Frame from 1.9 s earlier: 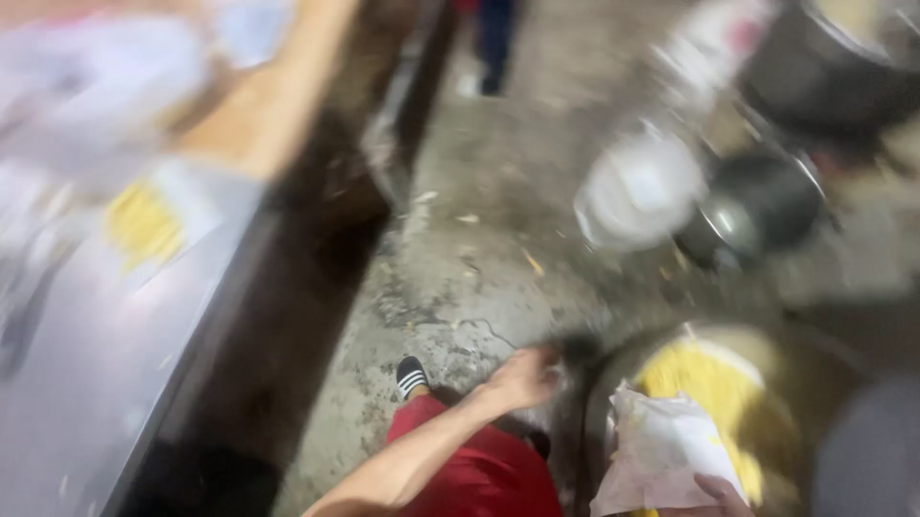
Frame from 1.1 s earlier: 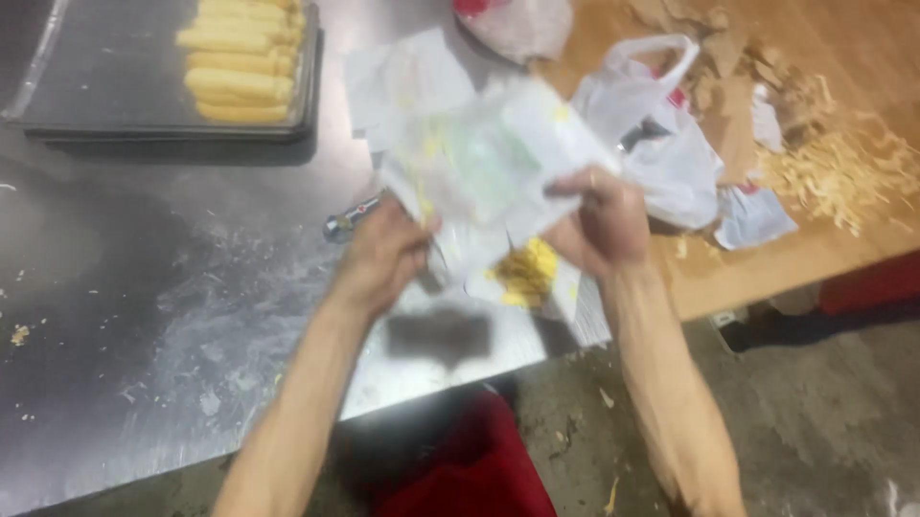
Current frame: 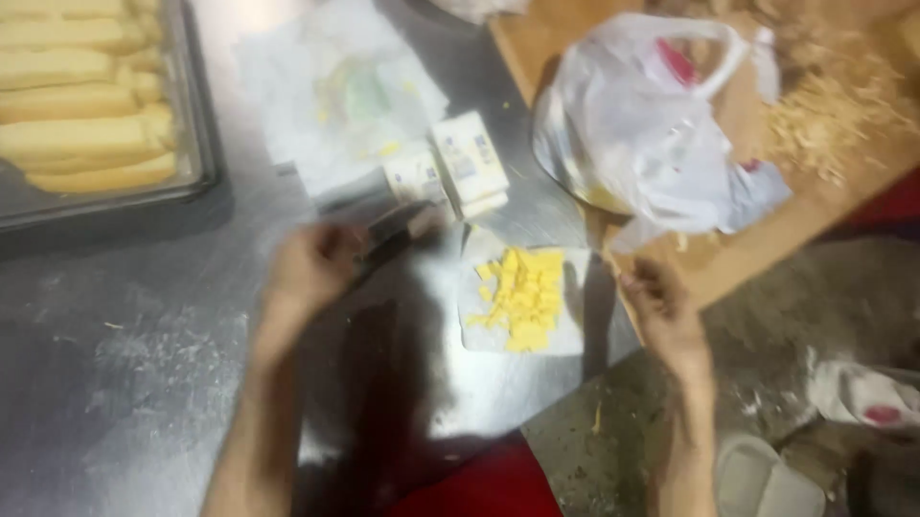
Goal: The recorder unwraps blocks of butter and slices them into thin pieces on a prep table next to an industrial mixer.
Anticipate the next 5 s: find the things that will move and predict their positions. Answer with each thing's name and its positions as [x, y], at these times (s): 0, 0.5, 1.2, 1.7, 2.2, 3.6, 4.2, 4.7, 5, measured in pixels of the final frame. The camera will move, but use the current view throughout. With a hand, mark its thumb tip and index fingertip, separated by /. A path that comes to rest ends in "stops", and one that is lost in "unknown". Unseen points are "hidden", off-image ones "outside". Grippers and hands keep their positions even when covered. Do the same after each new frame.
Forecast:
white butter wrapper sheet: [529, 294] [556, 290] [551, 290] [630, 366] outside outside outside outside [73, 331]
pile of sliced butter pieces: [523, 294] [555, 290] [558, 289] [640, 374] outside outside hidden hidden hidden
blue-handled knife: [385, 233] [475, 319] stops
left hand: [370, 246]/[371, 249] [525, 258]/[514, 259] [538, 285]/[542, 286] [622, 372]/[628, 369] outside outside outside outside/[457, 510] [73, 335]/[43, 234]
right hand: [619, 284]/[630, 268] [596, 329]/[596, 329] [583, 315]/[580, 299] [666, 427]/[658, 419] outside outside outside outside/[510, 506] [396, 333]/[348, 254]

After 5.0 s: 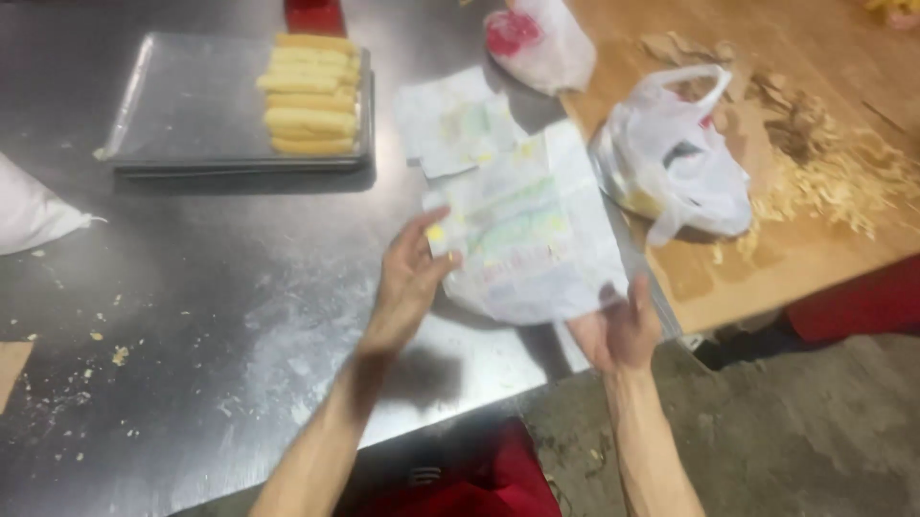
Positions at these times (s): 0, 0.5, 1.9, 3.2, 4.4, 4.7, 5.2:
white butter wrapper sheet: [525, 230] [410, 62] [405, 83] [391, 100] stops
left hand: [458, 257]/[448, 208] [363, 72]/[349, 52] [406, 163]/[422, 157] [468, 172]/[488, 198] outside [535, 491]/[531, 466] [375, 245]/[355, 208]
right hand: [632, 276]/[581, 244] [462, 85]/[463, 82] [434, 118]/[434, 76] [649, 416]/[669, 397] outside outside [480, 200]/[523, 159]

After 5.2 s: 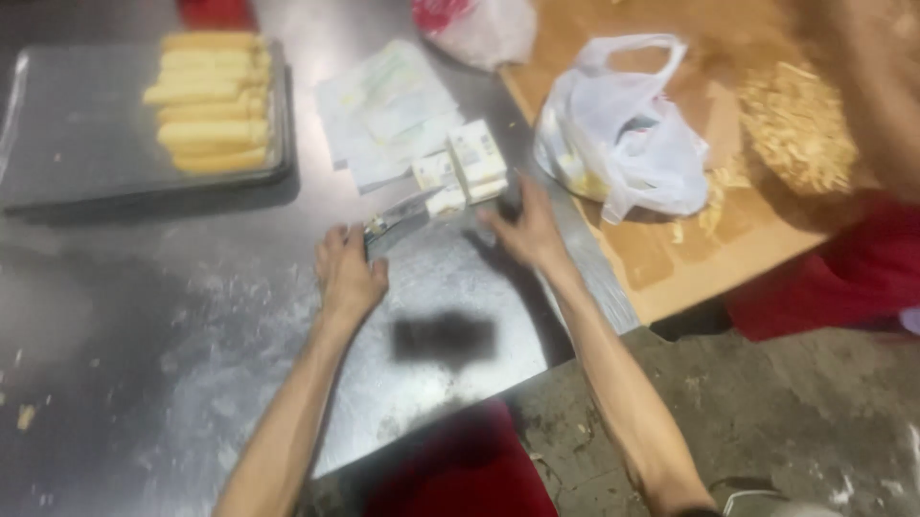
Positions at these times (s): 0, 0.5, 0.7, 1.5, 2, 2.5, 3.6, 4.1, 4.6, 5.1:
blue-handled knife: [395, 218] [373, 229] [367, 230] [356, 189] stops
butter block in paper wrapper: [477, 154] [475, 158] [489, 162] [434, 254] [447, 256] [448, 259] [449, 269] [458, 266] [461, 280] [457, 285]
left hand: [384, 260]/[362, 225] [366, 247]/[348, 206] [368, 237]/[341, 202] [396, 276]/[394, 253] [440, 271]/[430, 258] [431, 261]/[429, 266] [407, 251]/[404, 228] [411, 265]/[417, 260] [422, 260]/[425, 262] [418, 263]/[430, 259]
right hand: [482, 212]/[522, 167] [461, 179]/[494, 112] [461, 184]/[492, 119] [429, 273]/[448, 249] [457, 276]/[458, 264] [446, 279]/[459, 257] [493, 273]/[497, 265] [497, 249]/[491, 248] [469, 251]/[463, 250] [464, 263]/[454, 246]

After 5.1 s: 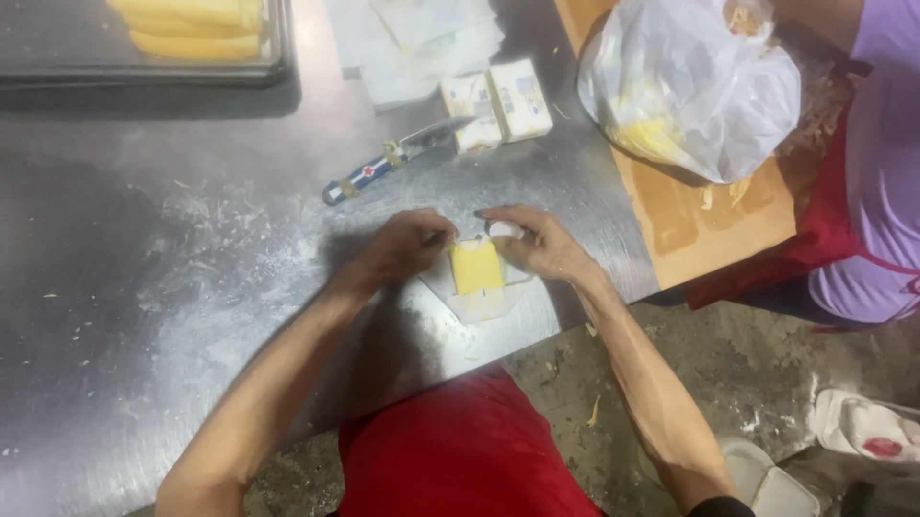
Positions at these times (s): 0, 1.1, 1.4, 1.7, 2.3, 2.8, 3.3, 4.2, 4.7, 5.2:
blue-handled knife: [394, 155] [394, 155] [394, 155] [394, 155] [394, 155] [394, 155] [384, 129] [411, 112] stops
butter block in paper wrapper: [476, 267] [457, 242] [445, 240] [443, 244] [439, 261] [283, 270] [330, 267] stops
butter block in paper wrapper: [520, 101] [520, 101] [520, 101] [520, 101] [520, 101] [520, 101] [509, 83] [620, 176] [644, 185] [644, 185]
left hand: [444, 243]/[457, 239] [437, 285]/[434, 271] [404, 299]/[400, 262] [427, 293]/[421, 288] [393, 322]/[392, 326] [236, 250]/[233, 214] [356, 163]/[353, 142] [523, 206]/[511, 175] [512, 180]/[512, 167] [502, 176]/[497, 165]
right hand: [498, 248]/[485, 228] [491, 276]/[488, 257] [505, 273]/[505, 247] [478, 289]/[467, 274] [488, 324]/[478, 311] [486, 122]/[534, 54] [489, 145]/[517, 55] [562, 216]/[608, 164] [538, 204]/[539, 185] [529, 208]/[534, 185]

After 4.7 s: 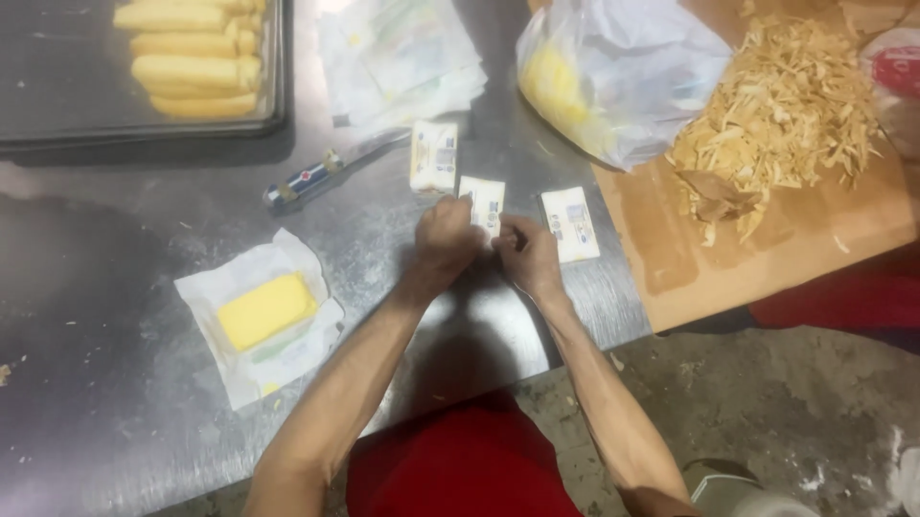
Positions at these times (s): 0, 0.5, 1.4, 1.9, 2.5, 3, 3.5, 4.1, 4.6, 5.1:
butter block in paper wrapper: [480, 208] [472, 211] [473, 207] [450, 230] [453, 227] [472, 254] [495, 236] [457, 280] [463, 276] [471, 283]
left hand: [468, 216]/[465, 203] [463, 212]/[459, 201] [500, 226]/[480, 219] [421, 247]/[415, 259] [434, 236]/[428, 204] [424, 224]/[420, 220] [446, 224]/[453, 210] [429, 254]/[431, 253] [450, 275]/[450, 232] [453, 316]/[446, 292]
right hand: [498, 238]/[500, 219] [490, 242]/[496, 219] [492, 245]/[493, 221] [473, 251]/[476, 220] [479, 238]/[485, 226] [523, 257]/[524, 252] [536, 212]/[532, 205] [481, 250]/[469, 239] [494, 243]/[488, 243] [488, 247]/[484, 248]

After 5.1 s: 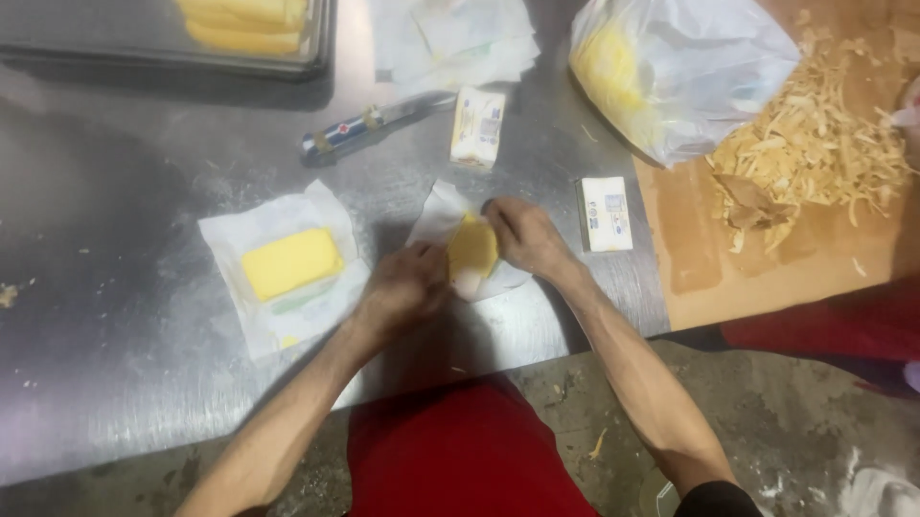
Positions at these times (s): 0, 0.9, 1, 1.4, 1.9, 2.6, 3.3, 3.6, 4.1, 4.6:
butter block in paper wrapper: [473, 251] [464, 233] [461, 234] [455, 238] [488, 224] [510, 207] stops
butter block in paper wrapper: [477, 126] [477, 126] [477, 126] [477, 126] [477, 126] [476, 122] [419, 272] [441, 283] [468, 284] [439, 327]
left hand: [450, 282]/[446, 257] [424, 280]/[422, 270] [428, 286]/[420, 260] [416, 286]/[413, 294] [428, 223]/[422, 202] [472, 154]/[445, 112] [420, 324]/[396, 281] [438, 314]/[418, 285] [450, 308]/[437, 298] [391, 316]/[380, 286]
right hand: [493, 220]/[489, 220] [509, 274]/[514, 260] [485, 282]/[498, 251] [483, 300]/[497, 314] [557, 249]/[568, 221] [559, 207]/[561, 195] [474, 271]/[465, 278] [474, 293]/[478, 300] [470, 306]/[465, 298] [467, 302]/[475, 286]

